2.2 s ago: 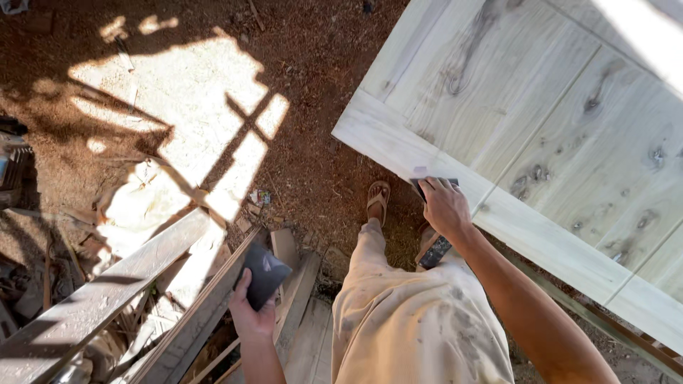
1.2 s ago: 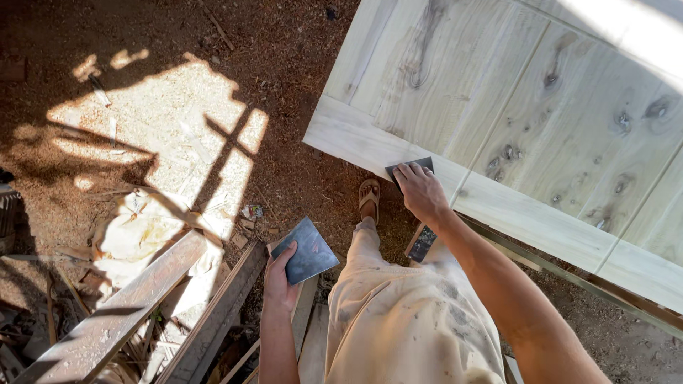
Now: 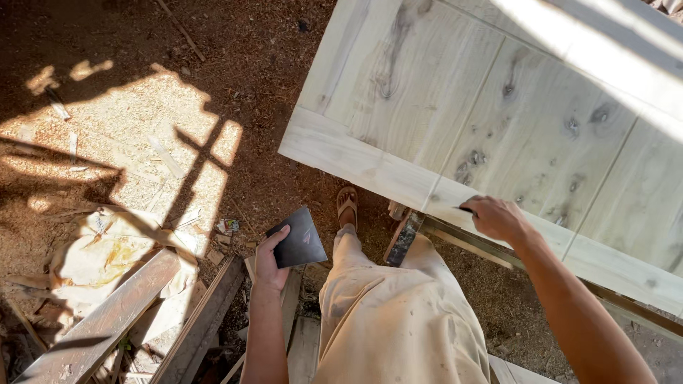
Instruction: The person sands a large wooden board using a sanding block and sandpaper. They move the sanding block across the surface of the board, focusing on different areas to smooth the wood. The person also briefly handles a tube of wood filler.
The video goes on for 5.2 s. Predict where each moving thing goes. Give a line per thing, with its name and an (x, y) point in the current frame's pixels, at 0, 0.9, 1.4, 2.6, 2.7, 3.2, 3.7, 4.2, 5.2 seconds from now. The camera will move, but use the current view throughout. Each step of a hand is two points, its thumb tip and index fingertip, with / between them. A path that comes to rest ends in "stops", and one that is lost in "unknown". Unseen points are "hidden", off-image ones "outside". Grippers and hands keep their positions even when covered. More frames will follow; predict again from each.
blue-gray metal scraper with filler smear: (298, 239) (337, 233) (360, 214) (379, 224) (379, 225) (378, 249) (383, 235) (427, 190) (658, 325)
dark metal scraper: (467, 209) (469, 219) (453, 215) (497, 174) (497, 154) (505, 141) (470, 148) (516, 180) (637, 300)
left hand: (283, 228)/(291, 227) (330, 219)/(333, 216) (351, 201)/(361, 193) (374, 208)/(378, 208) (373, 213)/(378, 215) (371, 233)/(376, 232) (375, 227)/(380, 228) (421, 179)/(424, 178) (673, 311)/(666, 301)
right hand: (481, 214)/(462, 210) (461, 226)/(459, 209) (465, 220)/(444, 210) (502, 179)/(494, 166) (506, 163)/(497, 150) (506, 143)/(500, 140) (472, 154)/(472, 146) (513, 184)/(506, 164) (671, 271)/(624, 257)

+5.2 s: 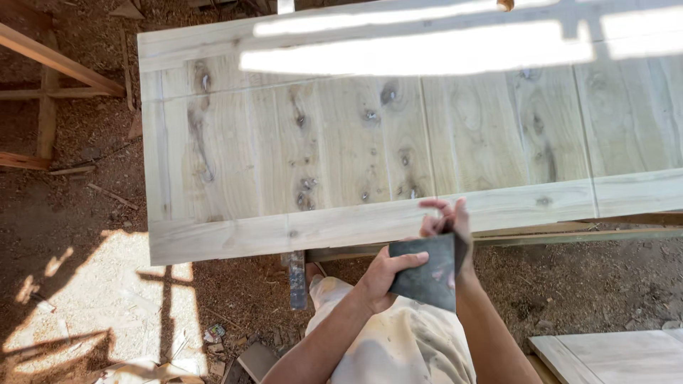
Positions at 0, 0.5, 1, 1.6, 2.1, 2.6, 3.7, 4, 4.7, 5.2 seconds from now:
blue-gray metal scraper with filler smear: (425, 271) (409, 239) (284, 215) (294, 226) (285, 232) (290, 226) (334, 273) (338, 243) (370, 154) (354, 281)
dark metal scraper: (454, 245) (467, 213) (407, 142) (393, 129) (381, 120) (392, 159) (438, 98) (439, 114) (453, 147) (433, 97)
left hand: (424, 253)/(429, 244) (407, 219)/(415, 212) (267, 212)/(276, 208) (280, 221)/(290, 221) (269, 227)/(279, 225) (276, 221)/(286, 219) (321, 267)/(326, 268) (323, 237)/(332, 236) (360, 152)/(356, 145) (346, 279)/(343, 275)
right hand: (463, 205)/(427, 211) (451, 205)/(456, 193) (411, 144)/(404, 125) (398, 131)/(385, 123) (387, 121)/(376, 117) (395, 163)/(387, 158) (447, 101)/(437, 96) (449, 117)/(432, 116) (462, 139)/(435, 151) (445, 85)/(429, 100)

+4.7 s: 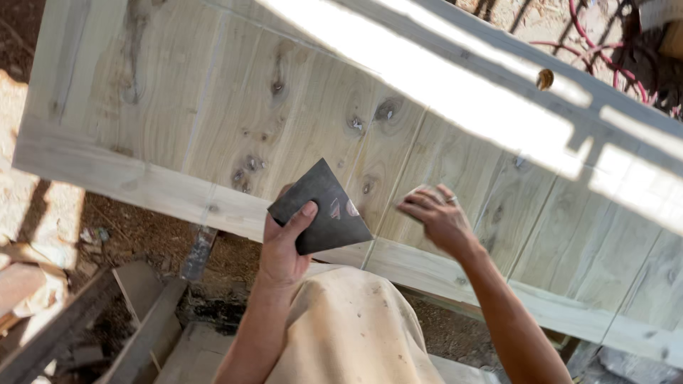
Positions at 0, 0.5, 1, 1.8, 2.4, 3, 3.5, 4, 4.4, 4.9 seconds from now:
blue-gray metal scraper with filler smear: (322, 210) (250, 296) (275, 239) (414, 283) (255, 246) (253, 255) (248, 270) (271, 238) (321, 243) (345, 317)
dark metal scraper: (414, 210) (426, 141) (393, 136) (448, 228) (438, 141) (424, 139) (435, 145) (438, 157) (364, 257) (472, 313)
left hand: (312, 205)/(313, 188) (243, 292)/(243, 284) (268, 239)/(267, 227) (409, 264)/(413, 252) (245, 241)/(244, 233) (244, 250)/(247, 245) (238, 267)/(240, 260) (262, 235)/(264, 225) (314, 234)/(315, 223) (342, 305)/(343, 291)
right hand: (426, 208)/(396, 204) (444, 137)/(421, 141) (404, 144)/(386, 138) (441, 189)/(413, 203) (441, 143)/(431, 141) (427, 148)/(416, 148) (440, 153)/(428, 152) (440, 160)/(433, 145) (365, 260)/(357, 230) (472, 286)/(457, 273)

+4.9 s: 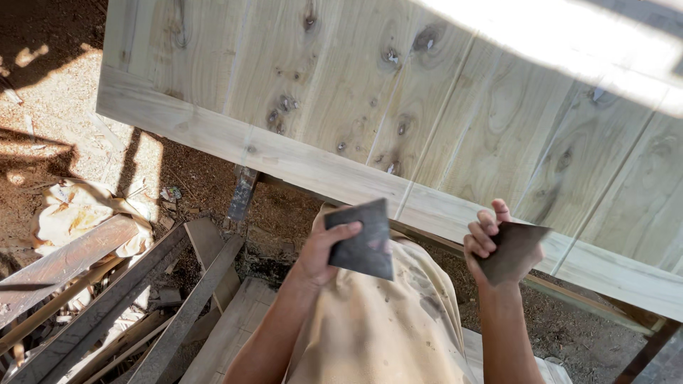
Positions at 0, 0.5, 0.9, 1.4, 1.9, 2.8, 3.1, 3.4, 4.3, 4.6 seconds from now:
blue-gray metal scraper with filler smear: (361, 239) (413, 264) (361, 252) (240, 219) (258, 205) (368, 220) (310, 217) (289, 161) (428, 258) (443, 217)
dark metal scraper: (511, 251) (467, 285) (412, 260) (398, 185) (387, 181) (431, 237) (414, 238) (477, 244) (509, 181) (502, 191)
left hand: (356, 226)/(361, 215) (415, 250)/(422, 244) (358, 233)/(366, 225) (224, 210)/(234, 204) (248, 194)/(258, 190) (373, 206)/(377, 212) (320, 202)/(324, 210) (289, 147)/(307, 143) (421, 241)/(426, 244) (439, 200)/(446, 202)
right hand: (513, 222)/(495, 206) (489, 264)/(469, 267) (409, 299)/(389, 274) (392, 200)/(390, 173) (389, 193)/(387, 173) (430, 249)/(428, 230) (415, 246)/(413, 227) (478, 255)/(474, 236) (511, 190)/(511, 180) (511, 201)/(501, 186)

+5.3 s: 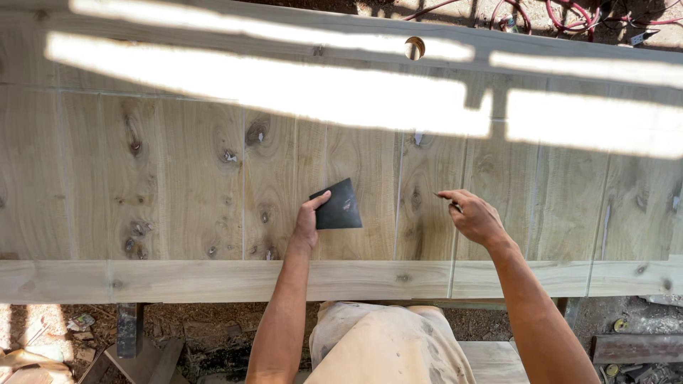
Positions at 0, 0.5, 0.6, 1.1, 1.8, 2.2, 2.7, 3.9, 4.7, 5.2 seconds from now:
blue-gray metal scraper with filler smear: (336, 206) (362, 211) (368, 206) (375, 196) (375, 194) stops
dark metal scraper: (449, 199) (430, 137) (423, 134) (425, 132) (424, 149) (419, 133) (415, 127) (412, 47) (405, 63) (392, 65)
left hand: (328, 191)/(336, 195) (351, 192)/(357, 206) (351, 191)/(358, 203) (369, 180)/(351, 189) (368, 174)/(351, 186) (365, 173)/(349, 186) (365, 174)/(350, 185) (365, 177)/(350, 188) (363, 176)/(349, 186) (365, 181)/(352, 190)
right hand: (450, 207)/(439, 195) (444, 142)/(434, 134) (435, 142)/(427, 131) (434, 135)/(433, 129) (435, 146)/(429, 131) (426, 136)/(424, 133) (423, 134)/(418, 118) (427, 36)/(397, 43) (420, 63)/(405, 61) (404, 68)/(392, 64)

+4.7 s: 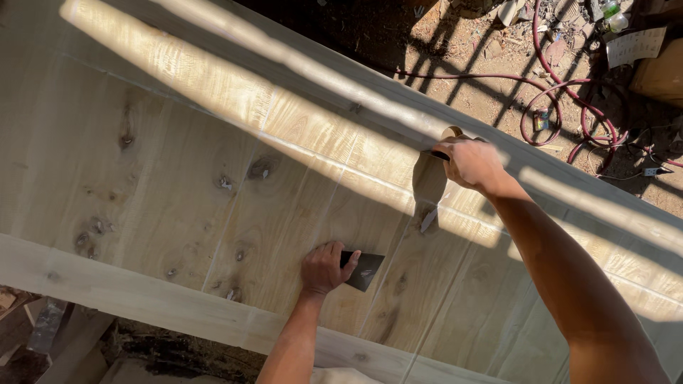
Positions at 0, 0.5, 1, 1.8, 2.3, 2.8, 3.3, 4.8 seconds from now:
dark metal scraper: (439, 154) (426, 150) (441, 137) (442, 124) (446, 117) (455, 137) (483, 139) (509, 147)
right hand: (454, 161)/(440, 150) (436, 159)/(425, 148) (445, 151)/(437, 136) (452, 133)/(450, 126) (454, 132)/(437, 117) (462, 146)/(453, 127) (484, 149)/(475, 125) (513, 151)/(506, 143)

